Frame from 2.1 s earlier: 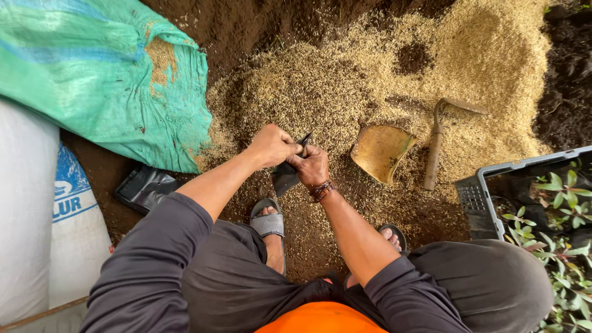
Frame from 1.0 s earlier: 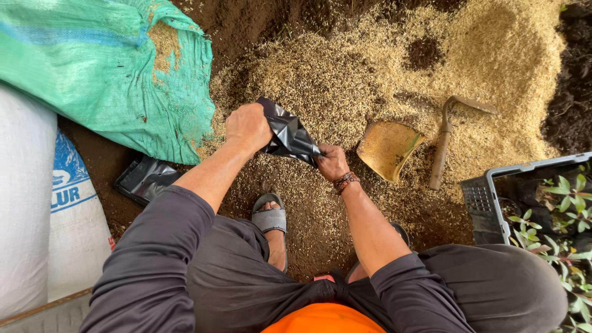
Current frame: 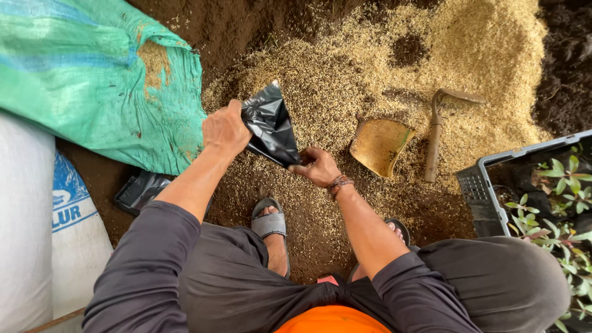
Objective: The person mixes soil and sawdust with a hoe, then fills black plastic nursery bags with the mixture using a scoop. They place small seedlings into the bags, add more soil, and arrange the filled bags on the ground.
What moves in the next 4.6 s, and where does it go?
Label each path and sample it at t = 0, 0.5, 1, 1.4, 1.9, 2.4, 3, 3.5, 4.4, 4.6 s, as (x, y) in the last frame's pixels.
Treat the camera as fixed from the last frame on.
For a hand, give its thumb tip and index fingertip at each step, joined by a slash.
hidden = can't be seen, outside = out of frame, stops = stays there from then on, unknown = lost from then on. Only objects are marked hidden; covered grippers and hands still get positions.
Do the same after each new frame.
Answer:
black plastic nursery bag: (272, 128) (303, 148) (294, 165) (289, 161) (297, 139) (281, 149) (297, 153) (309, 151) (288, 154) (294, 146)
left hand: (242, 118)/(236, 114) (280, 149)/(282, 133) (308, 144)/(299, 137) (277, 133)/(276, 135) (302, 131)/(295, 137) (267, 121)/(276, 119) (294, 147)/(285, 131) (291, 145)/(296, 123) (271, 151)/(268, 151) (278, 146)/(276, 146)
right hand: (296, 166)/(302, 156) (319, 136)/(320, 142) (305, 143)/(307, 143) (311, 136)/(313, 144) (301, 139)/(305, 142) (318, 144)/(316, 121) (309, 137)/(314, 140) (329, 131)/(331, 133) (390, 144)/(415, 145) (324, 134)/(327, 147)

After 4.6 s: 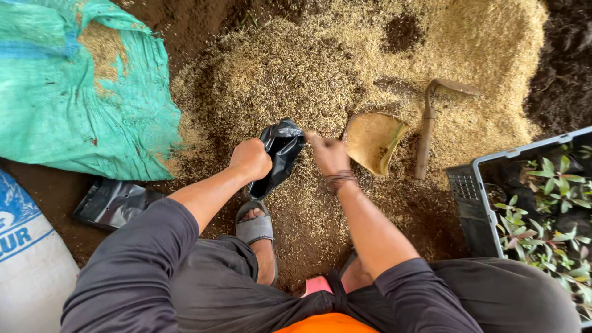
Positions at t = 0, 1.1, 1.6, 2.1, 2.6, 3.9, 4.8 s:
black plastic nursery bag: (280, 154) (294, 185) (297, 180) (291, 179) (293, 181) (286, 182) (290, 179)
yellow plastic scoop: (375, 142) (379, 150) (400, 144) (347, 133) (331, 127) (290, 155) (369, 162)
left hand: (263, 156)/(260, 156) (270, 175)/(268, 179) (284, 166)/(278, 175) (276, 165)/(274, 175) (278, 166)/(274, 177) (269, 165)/(269, 171) (274, 153)/(272, 158)
right hand: (314, 139)/(317, 153) (390, 164)/(396, 161) (411, 161)/(424, 146) (342, 148)/(361, 138) (342, 146)/(339, 147) (300, 168)/(310, 125) (378, 177)/(403, 155)

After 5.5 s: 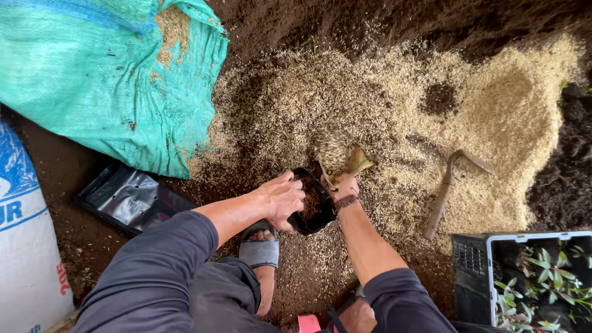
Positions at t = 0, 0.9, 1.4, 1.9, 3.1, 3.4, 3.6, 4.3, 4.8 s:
black plastic nursery bag: (313, 202) (299, 218) (312, 207) (316, 201) (336, 232) (334, 216) (336, 215) (332, 220) (331, 224)
yellow plastic scoop: (340, 159) (339, 190) (348, 173) (372, 157) stops
left hand: (290, 229)/(285, 211) (298, 199)/(290, 207) (296, 203)/(292, 207) (296, 186)/(283, 183) (324, 234)/(307, 241) (316, 244)/(312, 249) (315, 249)/(311, 253) (298, 207)/(294, 222) (297, 212)/(310, 223)
right hand: (341, 175)/(339, 175) (360, 204)/(365, 178) (366, 191)/(385, 154) (342, 212)/(337, 223) (348, 224)/(342, 217) (331, 242)/(331, 234) (327, 237)/(331, 234) (335, 238)/(330, 234) (339, 228)/(331, 222)

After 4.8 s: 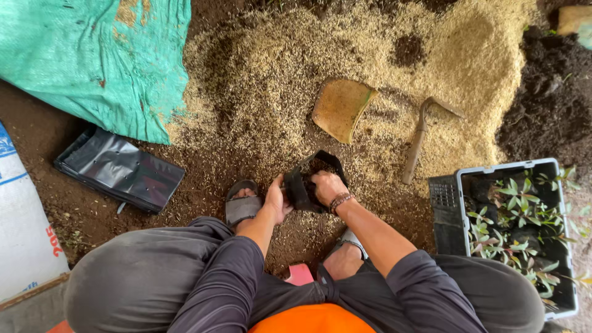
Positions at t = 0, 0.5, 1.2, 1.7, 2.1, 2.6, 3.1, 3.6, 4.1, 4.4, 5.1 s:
black plastic nursery bag: (312, 181) (314, 184) (318, 182) (322, 190) (323, 193) (329, 199) (330, 206) (319, 213) (323, 182) (310, 175) (310, 166)
left hand: (278, 173)/(293, 184) (315, 163)/(292, 158) (313, 159)/(301, 133) (294, 191)/(286, 182) (298, 182)/(298, 179) (295, 190)/(293, 191) (316, 189)/(310, 193) (303, 193)/(300, 189) (291, 167)/(288, 168) (291, 168)/(270, 154) (289, 153)/(281, 162)
right hand: (319, 183)/(311, 179) (311, 180)/(313, 165) (306, 195)/(305, 192) (353, 198)/(351, 195) (313, 194)/(322, 193) (310, 198)/(314, 200) (317, 212)/(319, 209) (321, 210)/(325, 207) (347, 179)/(352, 184) (322, 173)/(330, 173) (312, 181)/(308, 177)

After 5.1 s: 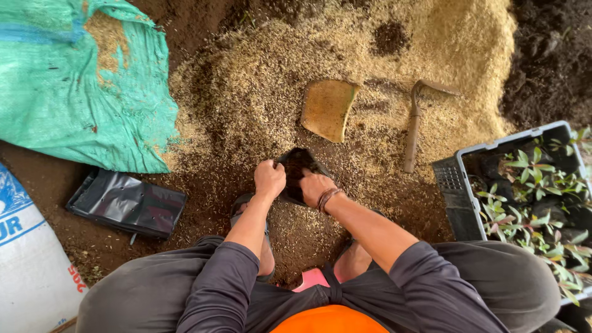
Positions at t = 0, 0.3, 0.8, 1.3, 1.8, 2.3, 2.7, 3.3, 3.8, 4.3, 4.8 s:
black plastic nursery bag: (300, 174) (299, 176) (294, 172) (295, 179) (291, 177) (286, 174) (285, 169) (299, 163) (298, 163) (296, 166) (312, 159)
seedling in small black bag: hidden hidden hidden hidden hidden hidden hidden (483, 192) (483, 192) (474, 193) (519, 161)
left hand: (281, 164)/(274, 174) (277, 174)/(266, 174) (251, 160)/(256, 165) (285, 164)/(270, 163) (271, 180)/(264, 156) (273, 169)/(268, 173) (267, 156)/(266, 165) (309, 175)/(303, 158) (297, 183)/(294, 178) (297, 182)/(291, 180) (314, 164)/(306, 165)
right hand: (307, 188)/(303, 184) (316, 162)/(327, 156) (310, 139)/(316, 141) (264, 146)/(238, 122) (280, 134)/(269, 125) (286, 165)/(280, 159) (295, 174)/(289, 168) (347, 141)/(351, 131) (530, 166)/(527, 166) (487, 191)/(488, 189) (545, 167)/(537, 172)

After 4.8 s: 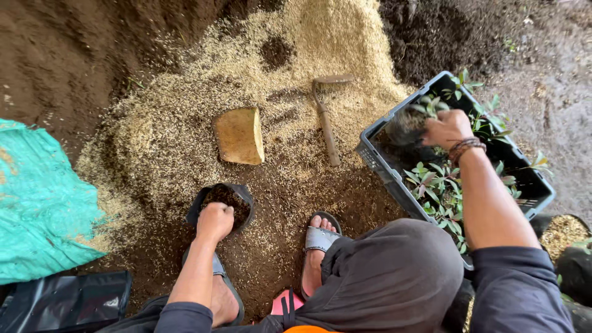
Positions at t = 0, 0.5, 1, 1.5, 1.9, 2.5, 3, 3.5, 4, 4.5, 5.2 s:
black plastic nursery bag: (223, 205) (189, 257) stops
seedling in small black bag: (409, 128) (203, 160) (138, 211) (145, 193) (143, 184) (165, 178) (170, 191) (173, 202) (174, 199) (176, 201) (181, 199)
left hand: (232, 208)/(229, 210) (208, 209)/(179, 162) (137, 220)/(146, 207) (132, 197)/(110, 196) (116, 186)/(110, 192) (152, 207)/(131, 183) (156, 226)/(150, 181) (149, 228)/(154, 187) (157, 194)/(156, 183) (179, 230)/(163, 193) (155, 196)/(153, 204)
right hand: (431, 125)/(429, 131) (224, 129)/(229, 140) (138, 219)/(132, 189) (157, 179)/(138, 176) (125, 198)/(140, 176) (179, 156)/(151, 165) (171, 160)/(141, 177) (165, 172)/(147, 196) (169, 174)/(140, 199) (176, 175)/(158, 195) (178, 170)/(162, 190)

